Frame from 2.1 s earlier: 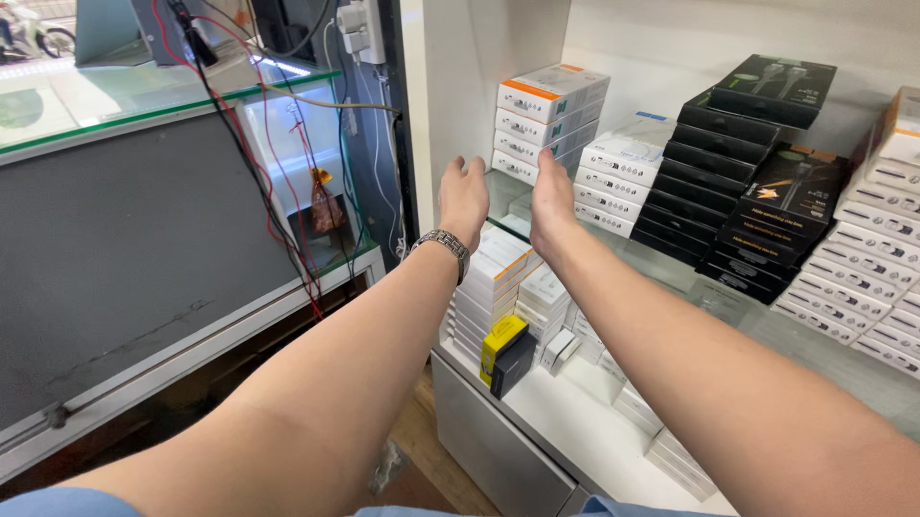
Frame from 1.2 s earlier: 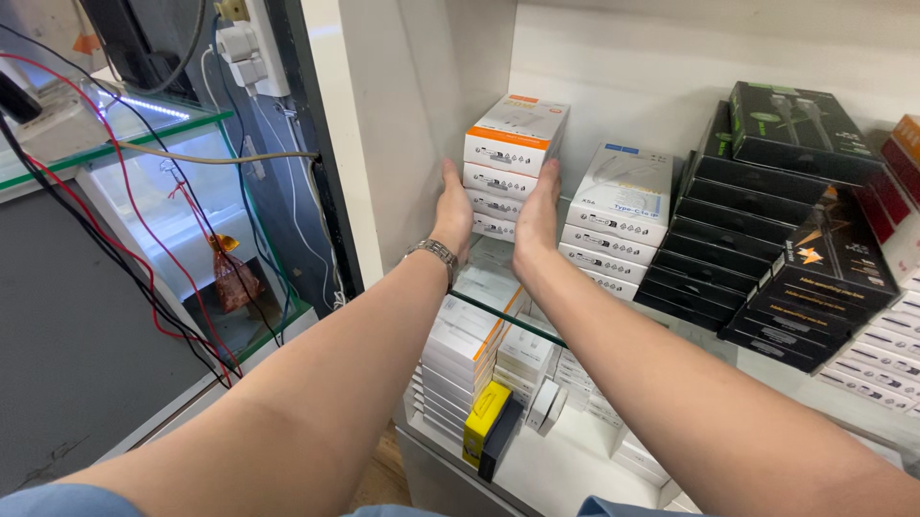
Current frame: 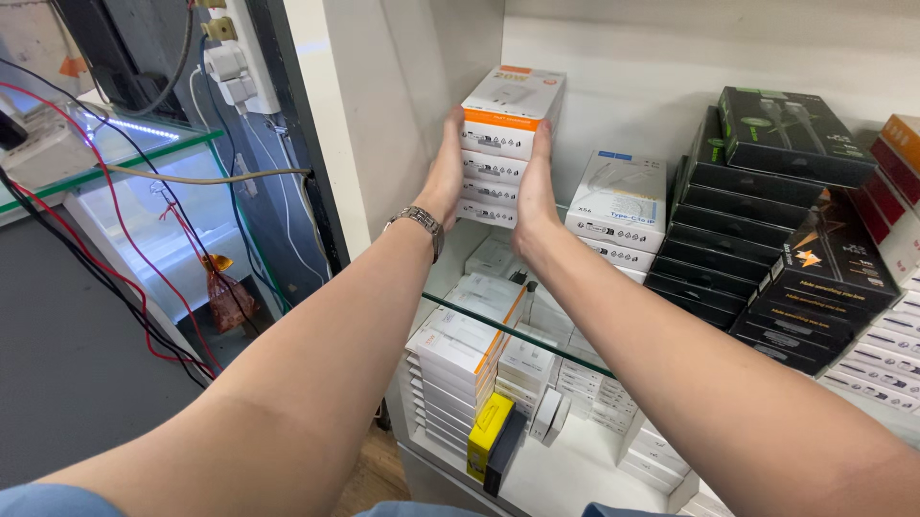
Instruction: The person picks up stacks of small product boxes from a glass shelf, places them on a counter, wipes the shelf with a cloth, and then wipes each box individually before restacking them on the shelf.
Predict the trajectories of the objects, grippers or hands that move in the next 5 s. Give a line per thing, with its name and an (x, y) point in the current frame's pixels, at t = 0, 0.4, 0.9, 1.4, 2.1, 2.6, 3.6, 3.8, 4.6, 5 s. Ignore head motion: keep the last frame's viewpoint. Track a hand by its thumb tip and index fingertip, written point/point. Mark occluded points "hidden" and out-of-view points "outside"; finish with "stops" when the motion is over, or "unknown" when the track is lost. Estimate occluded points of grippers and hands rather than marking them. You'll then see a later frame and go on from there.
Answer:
stack of white and orange 20W charger boxes: (506, 146) (497, 199) (572, 330) outside hidden hidden hidden hidden hidden hidden
left hand: (455, 111)/(476, 128) (434, 174)/(457, 200) (478, 301)/(484, 304) outside/(622, 435) unknown
right hand: (549, 126)/(512, 131) (546, 174)/(495, 182) (639, 292)/(547, 271) outside/(716, 430) unknown

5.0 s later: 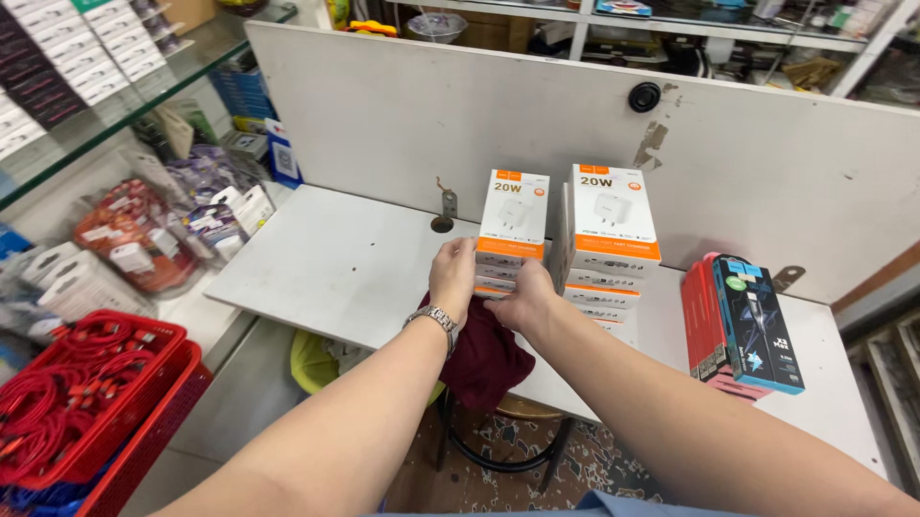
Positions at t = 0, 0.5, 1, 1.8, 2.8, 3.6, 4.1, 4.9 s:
left hand: (471, 239)/(474, 242) (327, 321)/(324, 311) outside unknown
right hand: (522, 260)/(499, 261) (350, 293)/(346, 291) outside unknown

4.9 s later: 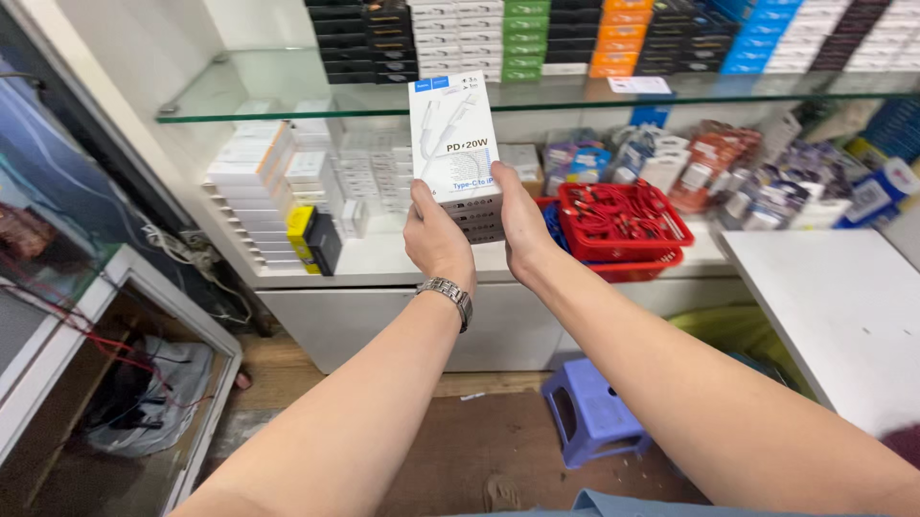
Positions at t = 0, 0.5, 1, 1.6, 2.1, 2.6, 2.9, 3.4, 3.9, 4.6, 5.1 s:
stack of white and blue cable boxes: (456, 154) (793, 250) outside outside outside outside outside outside hidden hidden hidden
maroon cloth: (904, 442) (904, 442) (904, 442) (904, 442) outside (889, 503) (818, 420) (559, 291) (494, 114) (329, 93) (292, 86)
left hand: (414, 181)/(441, 191) (719, 240)/(720, 267) outside outside outside/(900, 451) (906, 417)/(857, 432) (767, 341)/(751, 353) (496, 224)/(502, 239) (452, 117)/(455, 125) (275, 68)/(278, 79) (197, 36)/(211, 42)
right hand: (499, 166)/(477, 171) (826, 278)/(770, 268) outside outside outside (861, 467)/(878, 481) (810, 349)/(786, 357) (564, 249)/(549, 243) (494, 66)/(503, 65) (319, 43)/(333, 45) (258, 68)/(279, 34)

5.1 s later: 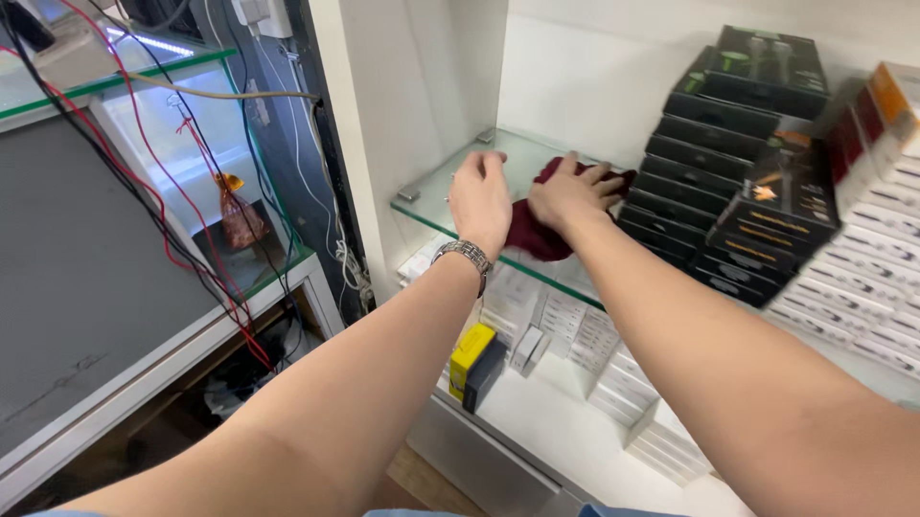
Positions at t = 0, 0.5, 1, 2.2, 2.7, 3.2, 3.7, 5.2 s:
maroon cloth: (558, 213) (515, 192) (516, 193) (534, 197) (510, 168) (496, 201) (539, 253) (500, 277)
left hand: (490, 155)/(499, 157) (500, 115)/(497, 111) (466, 121)/(474, 128) (453, 145)/(456, 145) (473, 129)/(469, 121) (466, 130)/(468, 128) (502, 211)/(498, 202) (452, 200)/(407, 158)
right hand: (531, 186)/(576, 150) (499, 140)/(512, 120) (496, 167)/(520, 142) (518, 174)/(544, 161) (483, 151)/(505, 128) (471, 168)/(485, 148) (510, 235)/(535, 208) (470, 270)/(480, 221)

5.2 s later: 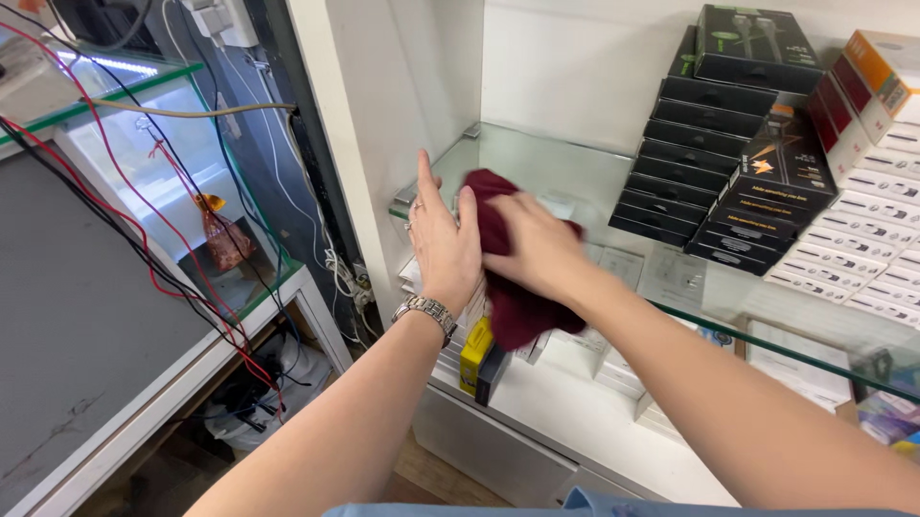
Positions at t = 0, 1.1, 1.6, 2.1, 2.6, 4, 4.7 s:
maroon cloth: (520, 266) outside (667, 313) (508, 235) (538, 169) outside hidden
left hand: (470, 193)/(420, 156) (784, 282)/(769, 268) (650, 269)/(633, 249) (491, 186)/(489, 177) (502, 129)/(493, 113) outside unknown
right hand: (490, 262)/(495, 212) (866, 373)/(904, 327) (631, 290)/(650, 254) (473, 214)/(479, 190) (505, 148)/(535, 125) outside unknown

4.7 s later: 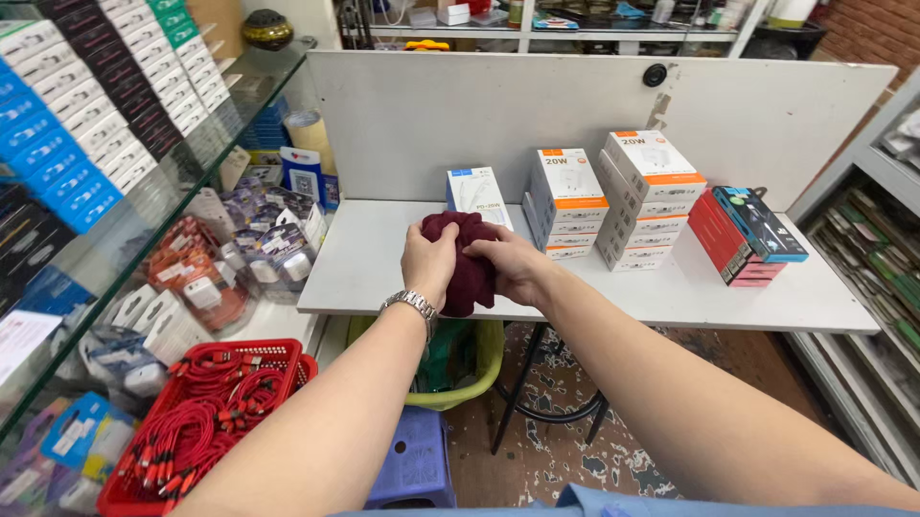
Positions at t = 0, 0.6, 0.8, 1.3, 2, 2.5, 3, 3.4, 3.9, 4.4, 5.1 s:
maroon cloth: (463, 263) (455, 236) (434, 256) (468, 273) (468, 273) hidden hidden hidden hidden hidden hidden
left hand: (454, 225)/(430, 222) (450, 236)/(431, 215) (453, 247)/(458, 240) (428, 233)/(434, 232) (232, 469)/(233, 450) unknown
right hand: (469, 248)/(467, 230) (463, 222)/(467, 211) (452, 227)/(451, 220) (437, 225)/(429, 229) (233, 440)/(217, 454) outside unknown

